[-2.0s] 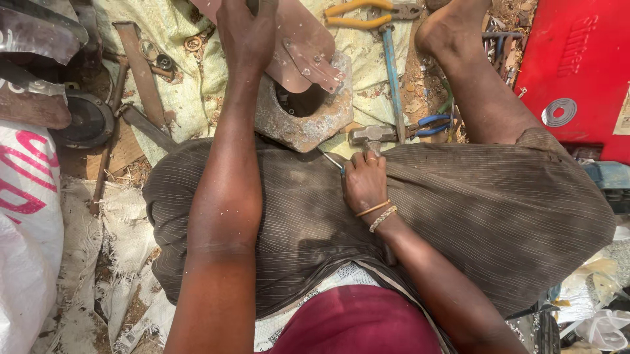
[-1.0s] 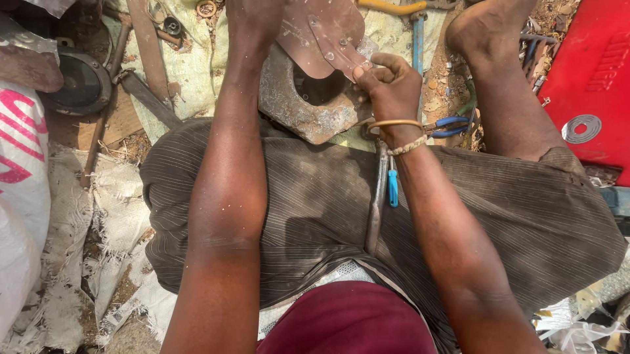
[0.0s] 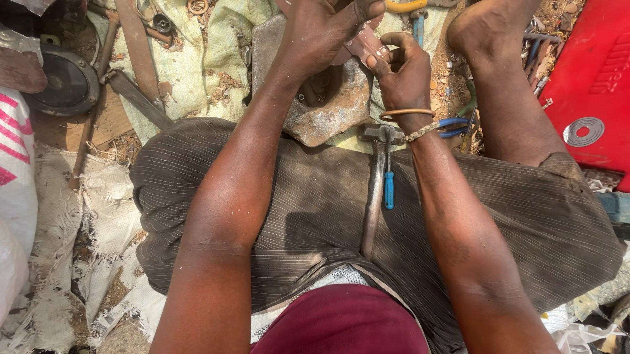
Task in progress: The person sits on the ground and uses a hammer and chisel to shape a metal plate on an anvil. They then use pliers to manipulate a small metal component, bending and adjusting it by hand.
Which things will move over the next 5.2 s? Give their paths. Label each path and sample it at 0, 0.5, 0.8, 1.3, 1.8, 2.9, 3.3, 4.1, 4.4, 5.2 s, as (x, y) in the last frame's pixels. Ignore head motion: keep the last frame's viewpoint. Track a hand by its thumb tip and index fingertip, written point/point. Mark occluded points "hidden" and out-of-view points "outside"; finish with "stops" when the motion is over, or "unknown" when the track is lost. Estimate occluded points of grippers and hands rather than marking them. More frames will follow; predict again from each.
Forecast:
metal-handled hammer: (378, 172) (378, 172) (378, 172) (383, 169) (465, 170) (446, 90) (448, 83) (453, 68) outside (399, 160)
pointed steel chisel: (358, 10) (359, 9) (366, 12) hidden hidden outside outside outside outside (218, 3)
left hand: (371, 5)/(373, 3) (371, 9)/(366, 9) (374, 12)/(369, 10) (376, 13)/(373, 9) (383, 27)/(380, 16) (377, 32)/(368, 23) (379, 33)/(372, 24) (374, 34)/(366, 13) (372, 25)/(371, 11) unknown
right hand: (366, 59)/(378, 40) (366, 58)/(378, 40) (367, 59)/(381, 41) (373, 197)/(395, 178) (436, 179)/(436, 164) (416, 119)/(428, 94) (485, 33)/(506, 4) (423, 137)/(436, 119) (487, 37)/(507, 11) (394, 185)/(408, 179)

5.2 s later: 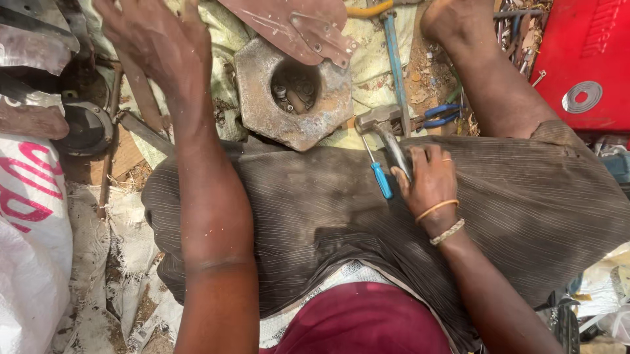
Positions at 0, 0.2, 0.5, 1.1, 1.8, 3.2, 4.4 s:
blue-handled screwdriver: (376, 166) (376, 166) (376, 166) (376, 166) (428, 153) (353, 167) (353, 167)
metal-handled hammer: (393, 148) (378, 135) (388, 143) (359, 175) stops
pointed steel chisel: (211, 42) (190, 50) stops
long reddish-brown metal fan blade: (281, 18) (274, 12) (264, 1) outside outside outside outside
small brown metal bracket: (325, 39) (329, 42) (335, 45) (328, 80) (342, 113) (363, 115) (363, 115)
yellow-handled pliers: (372, 9) (372, 9) (372, 9) (372, 9) (372, 9) (407, 1) (417, 227)
right hand: (393, 173)/(406, 165) (367, 167)/(377, 153) (377, 174)/(374, 149) (368, 162)/(372, 156) (425, 152)/(447, 130) (468, 156)/(462, 148) (415, 218)/(384, 201)

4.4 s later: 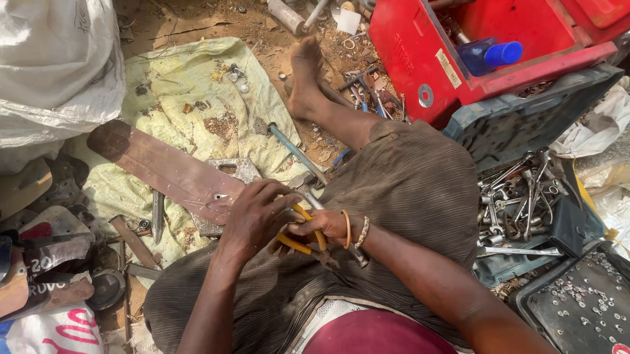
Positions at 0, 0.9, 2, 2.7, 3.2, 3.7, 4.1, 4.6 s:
long reddish-brown metal fan blade: (167, 172) (130, 187) (121, 203) (128, 223) (133, 251) (133, 251) (133, 251) (167, 236)
small brown metal bracket: (222, 205) (238, 198) (195, 166) (239, 209) (275, 244) (243, 325) outside hidden
yellow-handled pliers: (307, 236) (314, 214) (201, 134) (247, 203) (343, 195) (345, 204) (335, 221) (316, 323)
left hand: (287, 219)/(292, 196) (209, 184)/(194, 171) (194, 155)/(185, 160) (190, 163)/(181, 160) (292, 249)/(298, 232) (244, 335)/(239, 325) outside (180, 249)/(176, 257)
right hand: (293, 229)/(279, 232) (302, 201)/(289, 200) (165, 132)/(185, 135) (208, 189)/(220, 198) (365, 156)/(347, 175) (382, 193)/(355, 177) (345, 203)/(326, 199) (325, 342)/(303, 324)

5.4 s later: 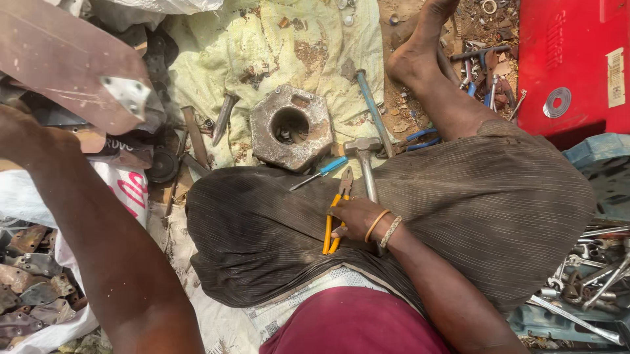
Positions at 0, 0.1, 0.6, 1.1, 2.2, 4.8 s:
long reddish-brown metal fan blade: (59, 64) (31, 69) hidden hidden hidden hidden
yellow-handled pliers: (338, 211) (340, 213) (320, 206) stops
hexagonal metal anvil block: (290, 128) (290, 128) (290, 128) (290, 128) (267, 125) (274, 109)
translucent yellowish relay casing: hidden hidden (303, 67) (233, 90) (200, 147) hidden
small relay mechanism with copper coil: hidden hidden (303, 67) (233, 90) (202, 142) hidden
left hand: (23, 82)/(46, 78) (14, 88)/(37, 87) (308, 79)/(291, 62) (253, 81)/(236, 80) (180, 143)/(193, 130) unknown
right hand: (334, 240)/(332, 217) (335, 240)/(333, 215) (356, 218)/(360, 194) (334, 201)/(334, 180) (283, 98)/(287, 92) outside

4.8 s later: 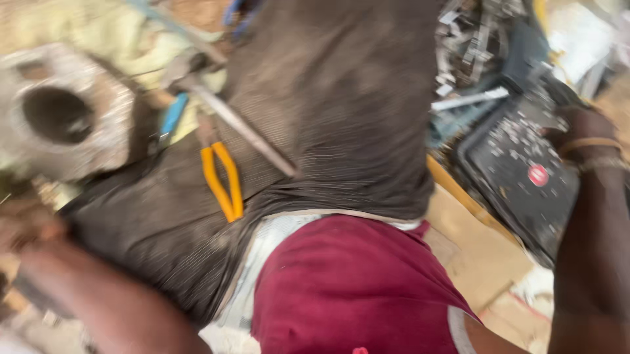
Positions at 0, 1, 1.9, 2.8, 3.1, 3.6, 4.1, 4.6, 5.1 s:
metal-handled hammer: (224, 111) (215, 96) (50, 85) (12, 34) outside outside (84, 53) (73, 80) (72, 124)
translucent yellowish relay casing: hidden (68, 151) (63, 157) (63, 157) (63, 154) (59, 155) (56, 162) (66, 167) (61, 166)
small relay mechanism with copper coil: hidden (68, 143) (62, 148) (63, 148) (63, 146) (59, 147) (56, 155) (68, 161) (62, 159)
right hand: (522, 135)/(534, 119) (201, 124)/(201, 120) (104, 176)/(63, 124) (72, 154)/(9, 97) (89, 153)/(18, 103) (88, 147)/(21, 92) (143, 142)/(148, 123) (120, 179)/(95, 138) (115, 188)/(91, 154)

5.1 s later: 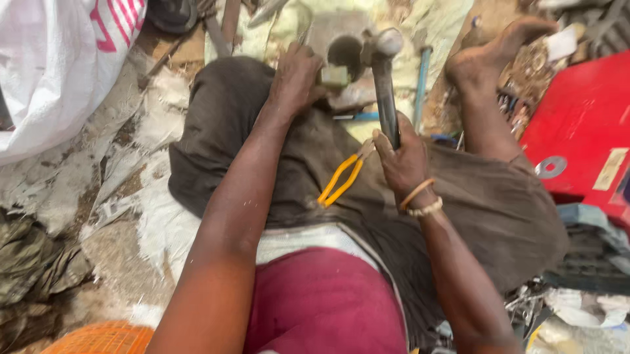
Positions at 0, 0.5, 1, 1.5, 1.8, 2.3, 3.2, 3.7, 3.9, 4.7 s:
metal-handled hammer: (385, 87) (378, 95) (412, 161) (400, 206) stops
translucent yellowish relay casing: (335, 76) (334, 72) (331, 57) (367, 82) (431, 219) hidden hidden hidden hidden hidden
small relay mechanism with copper coil: (341, 76) (347, 69) (355, 61) hidden hidden hidden (445, 162) (457, 175) (432, 177) (404, 182)
left hand: (332, 89)/(326, 63) (330, 90)/(328, 66) (338, 80)/(337, 51) (369, 106)/(363, 78) (376, 70)/(384, 53) (362, 51)/(353, 44) (437, 159)/(430, 163) (469, 174)/(466, 154) (456, 180)/(448, 169) (411, 156)/(405, 167)
right hand: (377, 130)/(389, 109) (375, 126)/(385, 120) (406, 169)/(400, 165) (403, 172)/(428, 153) (417, 234)/(425, 202) outside (459, 194)/(463, 170) (472, 198)/(471, 176) (435, 193)/(432, 178) (400, 185)/(408, 171)

